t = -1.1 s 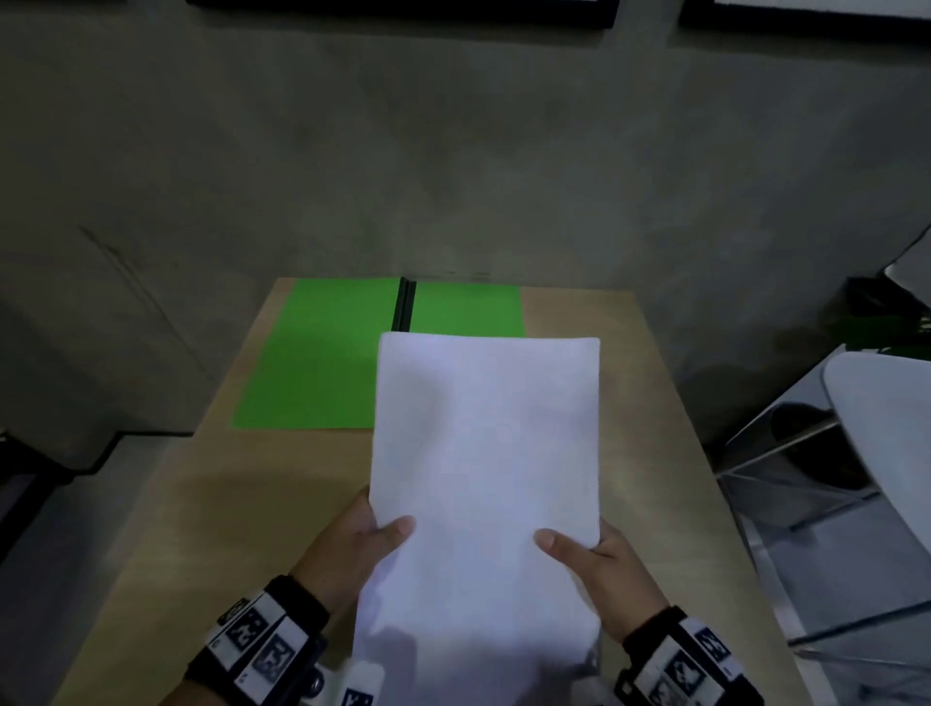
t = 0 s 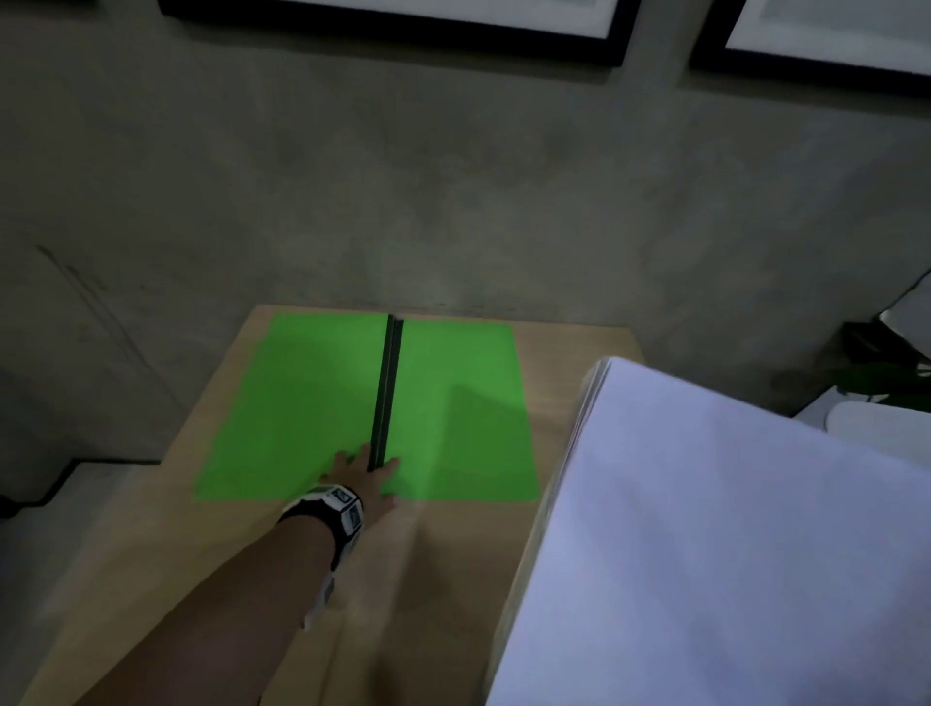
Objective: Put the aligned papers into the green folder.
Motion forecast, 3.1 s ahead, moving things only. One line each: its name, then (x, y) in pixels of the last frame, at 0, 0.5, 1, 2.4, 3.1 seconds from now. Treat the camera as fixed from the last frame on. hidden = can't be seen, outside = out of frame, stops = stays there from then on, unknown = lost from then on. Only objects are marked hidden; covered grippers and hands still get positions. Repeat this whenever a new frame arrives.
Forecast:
green folder with black spine: hidden hidden (351, 695) (514, 698) (550, 499)

